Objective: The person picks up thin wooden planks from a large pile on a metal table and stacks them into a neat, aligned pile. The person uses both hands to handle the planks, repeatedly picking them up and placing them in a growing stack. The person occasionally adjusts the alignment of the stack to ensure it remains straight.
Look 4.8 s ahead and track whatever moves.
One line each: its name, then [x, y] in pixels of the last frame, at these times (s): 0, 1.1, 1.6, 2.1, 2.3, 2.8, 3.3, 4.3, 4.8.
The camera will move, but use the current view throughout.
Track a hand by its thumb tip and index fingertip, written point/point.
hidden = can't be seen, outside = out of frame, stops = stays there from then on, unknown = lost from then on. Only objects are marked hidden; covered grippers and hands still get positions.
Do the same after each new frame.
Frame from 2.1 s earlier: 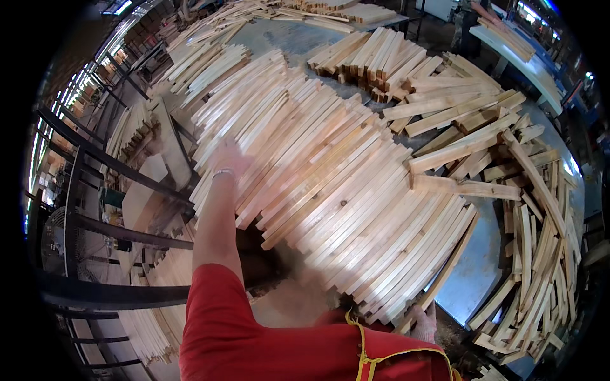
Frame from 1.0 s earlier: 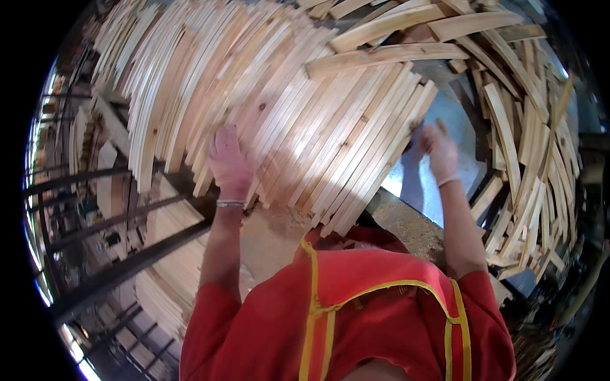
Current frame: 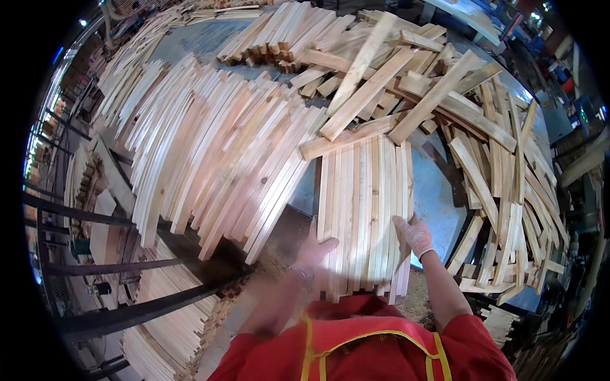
bundle of wooden planks: [364, 217] [343, 99] [274, 15] [286, 17] stops
thin wooden plank: [367, 93] [367, 93] [367, 93] [367, 93] [367, 93] [325, 79] [331, 105] [312, 155] [333, 160]
thin wooden plank: [434, 97] [434, 97] [434, 97] [434, 97] [434, 97] [421, 101] [384, 114] [347, 169] [347, 158]
thin wooden plank: hidden hidden hidden hidden hidden [379, 66] [379, 66] [317, 142] [345, 148]
thin wooden plank: [351, 136] [351, 136] [351, 136] [351, 136] [351, 136] [351, 136] [351, 136] [351, 136] [380, 125]
left hand: [333, 245]/[313, 223] [318, 178]/[283, 142] [244, 25]/[245, 27] [249, 37]/[241, 33] [302, 80]/[296, 63] [327, 88]/[325, 85] [325, 144]/[323, 127] [304, 207]/[288, 180] [316, 207]/[309, 171]
right hand: [395, 219]/[406, 215] [393, 140]/[396, 129] outside/[305, 1] [331, 19]/[333, 17] [374, 78]/[378, 73] [397, 140]/[421, 124] [375, 130]/[394, 123] [331, 203]/[341, 195] [360, 138]/[360, 138]

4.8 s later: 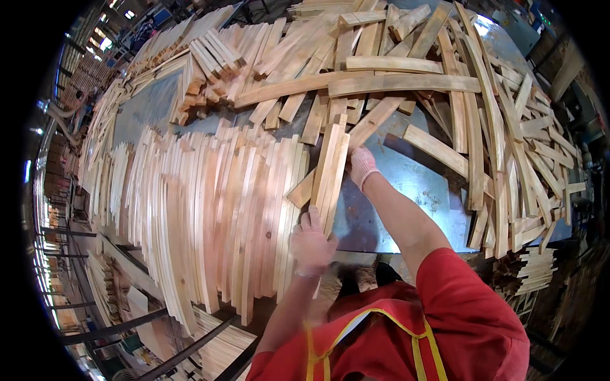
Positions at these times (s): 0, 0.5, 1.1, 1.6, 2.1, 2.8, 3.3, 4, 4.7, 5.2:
thin wooden plank: [324, 181] [311, 202] [334, 196] [320, 205] hidden hidden hidden hidden hidden hidden
thin wooden plank: [335, 186] [326, 205] [346, 204] [334, 208] hidden hidden hidden hidden hidden hidden
thin wooden plank: [330, 176] [320, 198] [341, 197] [327, 200] hidden hidden hidden hidden hidden hidden
thin wooden plank: [355, 141] [374, 210] [314, 231] [314, 231] hidden hidden hidden hidden hidden hidden
thin wooden plank: hidden [422, 150] [386, 189] hidden hidden hidden hidden hidden hidden hidden
thin wooden plank: hidden [458, 103] [458, 103] [415, 141] [351, 224] [345, 205] [345, 205] hidden hidden hidden
thin wooden plank: hidden hidden [479, 165] [479, 165] [479, 165] [474, 184] [409, 171] [342, 222] hidden hidden
thin wooden plank: hidden hidden hidden hidden hidden [515, 165] [523, 151] [369, 224] [335, 208] [332, 206]
thin wooden plank: [405, 84] [405, 84] [405, 84] [405, 84] [405, 84] [405, 84] [405, 84] [405, 84] [351, 123] [342, 204]
left hand: [326, 237]/[305, 207] [323, 250]/[298, 227] [341, 248]/[318, 218] [337, 241]/[311, 218] [319, 240]/[298, 223] [358, 237]/[347, 210] [401, 227]/[393, 212] [350, 281]/[332, 264] [334, 260]/[322, 242] [340, 259]/[327, 241]
right hand: [341, 146]/[341, 145] [370, 227]/[368, 218] [383, 222]/[385, 200] [420, 174]/[428, 145] [346, 223]/[350, 205] [466, 218]/[488, 193] [516, 179]/[521, 165] [362, 229]/[368, 218] [402, 149]/[396, 127] [344, 255]/[353, 239]

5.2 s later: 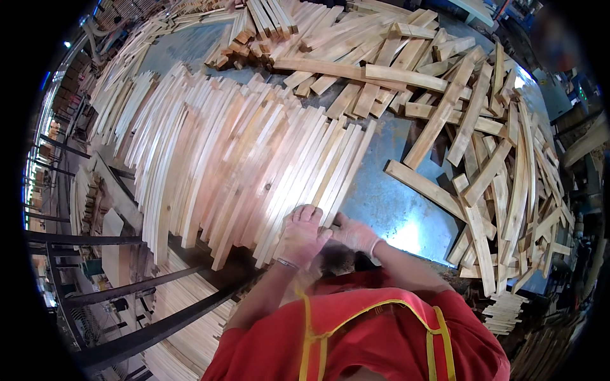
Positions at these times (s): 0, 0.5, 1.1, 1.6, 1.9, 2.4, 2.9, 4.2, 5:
thin wooden plank: [345, 183] [342, 193] [340, 203] [338, 190] [330, 183] [330, 183] hidden hidden hidden
thin wooden plank: [443, 107] [443, 107] [443, 107] [443, 107] [435, 110] [400, 162] [352, 177] hidden hidden
thin wooden plank: [470, 114] [470, 114] [470, 114] [470, 114] [470, 114] [470, 114] [414, 147] hidden hidden
thin wooden plank: hidden hidden hidden hidden hidden hidden hidden [379, 171] [369, 188]
left hand: [327, 232]/[321, 212] [311, 213]/[303, 200] [266, 189]/[255, 172] [293, 182]/[288, 180] [260, 196]/[250, 178] [372, 209]/[364, 200] [323, 215]/[317, 195] [357, 207]/[349, 190] [369, 257]/[364, 225]
right hand: [331, 231]/[343, 220] [343, 119]/[342, 113] [348, 128]/[346, 118] [332, 206]/[337, 191] [409, 142]/[425, 137] [395, 183]/[397, 170] [394, 180]/[392, 171] [511, 260]/[526, 259] [485, 223]/[503, 204]

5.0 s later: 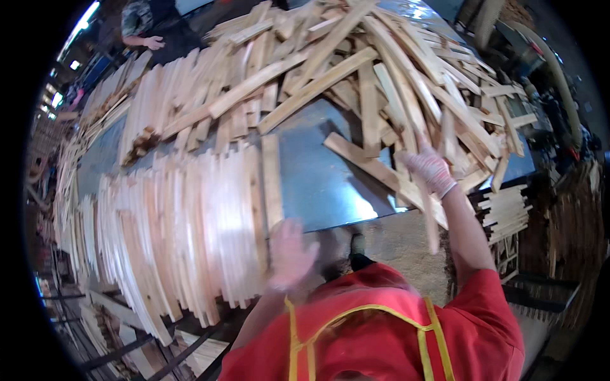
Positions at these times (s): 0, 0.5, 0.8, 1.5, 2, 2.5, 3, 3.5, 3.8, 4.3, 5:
thin wooden plank: [273, 190] [260, 188] hidden hidden hidden hidden hidden hidden hidden hidden hidden
thin wooden plank: [417, 157] [297, 206] [306, 204] [215, 252] [140, 269] hidden hidden hidden hidden hidden hidden
thin wooden plank: [383, 175] [383, 175] [383, 175] [383, 175] [372, 163] [368, 157] [281, 197] [267, 213] [264, 208] [264, 208] hidden
thin wooden plank: hidden hidden hidden hidden hidden hidden hidden hidden hidden [380, 66] [276, 187]
thin wooden plank: hidden hidden hidden hidden hidden hidden hidden hidden hidden [353, 120] [327, 136]
left hand: [309, 249]/[289, 224] [270, 243]/[266, 223] [283, 246]/[281, 224] [230, 238]/[224, 236] [144, 288]/[133, 279] [274, 307]/[277, 311] [261, 308]/[269, 298] [261, 244]/[244, 225] [167, 284]/[155, 273] [218, 258]/[198, 239] [297, 210]/[282, 198]
right hand: [402, 151]/[415, 119] [285, 194]/[294, 194] [290, 191]/[302, 187] [294, 225]/[271, 202] [364, 173]/[361, 144] [351, 158]/[352, 132] [275, 173]/[280, 168] [270, 205]/[274, 183] [273, 221]/[269, 202] [384, 112]/[398, 89] [320, 189]/[324, 171]

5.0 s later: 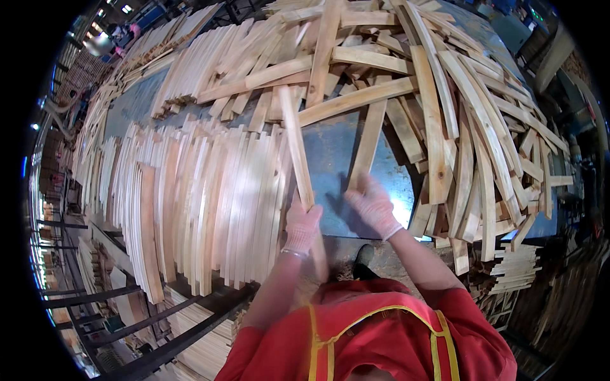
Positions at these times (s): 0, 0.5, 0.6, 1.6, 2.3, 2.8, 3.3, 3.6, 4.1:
thin wooden plank: [303, 181] [292, 191] [293, 190] hidden hidden hidden hidden hidden hidden
thin wooden plank: [368, 143] [357, 190] [344, 202] [300, 189] hidden hidden hidden hidden hidden
thin wooden plank: [355, 100] [355, 100] [355, 100] [367, 171] [303, 191] hidden hidden hidden hidden
thin wooden plank: hidden hidden hidden hidden [371, 141] [311, 183] hidden hidden hidden
thin wooden plank: hidden hidden hidden hidden [415, 64] [409, 58] [363, 165] [316, 179] [321, 178]
left hand: [318, 210]/[306, 194] [299, 228]/[285, 201] [302, 227]/[287, 200] [304, 219]/[291, 197] [305, 224]/[296, 202] [310, 226]/[304, 203] [313, 229]/[302, 203] [320, 232]/[306, 200] [322, 200]/[307, 171]
right hand: [346, 197]/[355, 178] [335, 234]/[337, 227] [325, 254]/[330, 247] [365, 150]/[366, 152] [370, 197]/[379, 166] [394, 92]/[401, 70] [351, 172]/[373, 143] [314, 221]/[319, 200] [474, 275]/[469, 274]

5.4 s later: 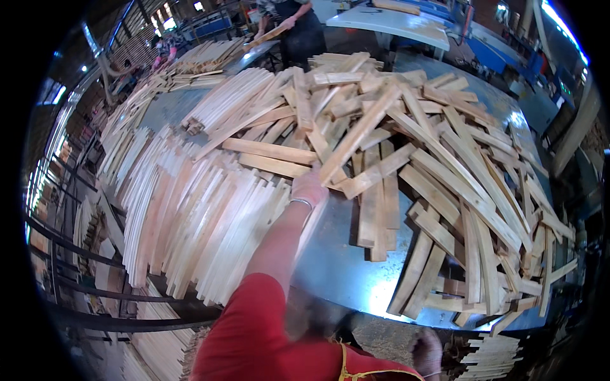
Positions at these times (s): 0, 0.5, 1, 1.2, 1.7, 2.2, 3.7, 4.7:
thin wooden plank: [360, 131] [323, 251] [304, 239] [308, 234] hidden hidden hidden hidden
thin wooden plank: [379, 170] [379, 170] [363, 179] [359, 173] [332, 266] [319, 245] hidden hidden
thin wooden plank: hidden [391, 176] [391, 176] [391, 176] [391, 176] [377, 185] [325, 250] hidden
thin wooden plank: hidden hidden hidden hidden hidden [380, 275] [384, 260] [330, 253]
thin wooden plank: hidden hidden hidden hidden hidden hidden [378, 201] [389, 207]
left hand: [325, 188]/[315, 170] [306, 333]/[305, 323] [297, 280]/[298, 258] [295, 277]/[298, 256] [307, 282]/[300, 257] [303, 282]/[306, 256] [314, 285]/[314, 260] [316, 285]/[313, 260]
right hand: [428, 332]/[424, 332] [319, 276]/[343, 262] [347, 194]/[344, 196] [358, 164]/[353, 168] [318, 314]/[332, 294] [389, 225]/[398, 205] [373, 279]/[379, 253] [387, 243]/[390, 222]

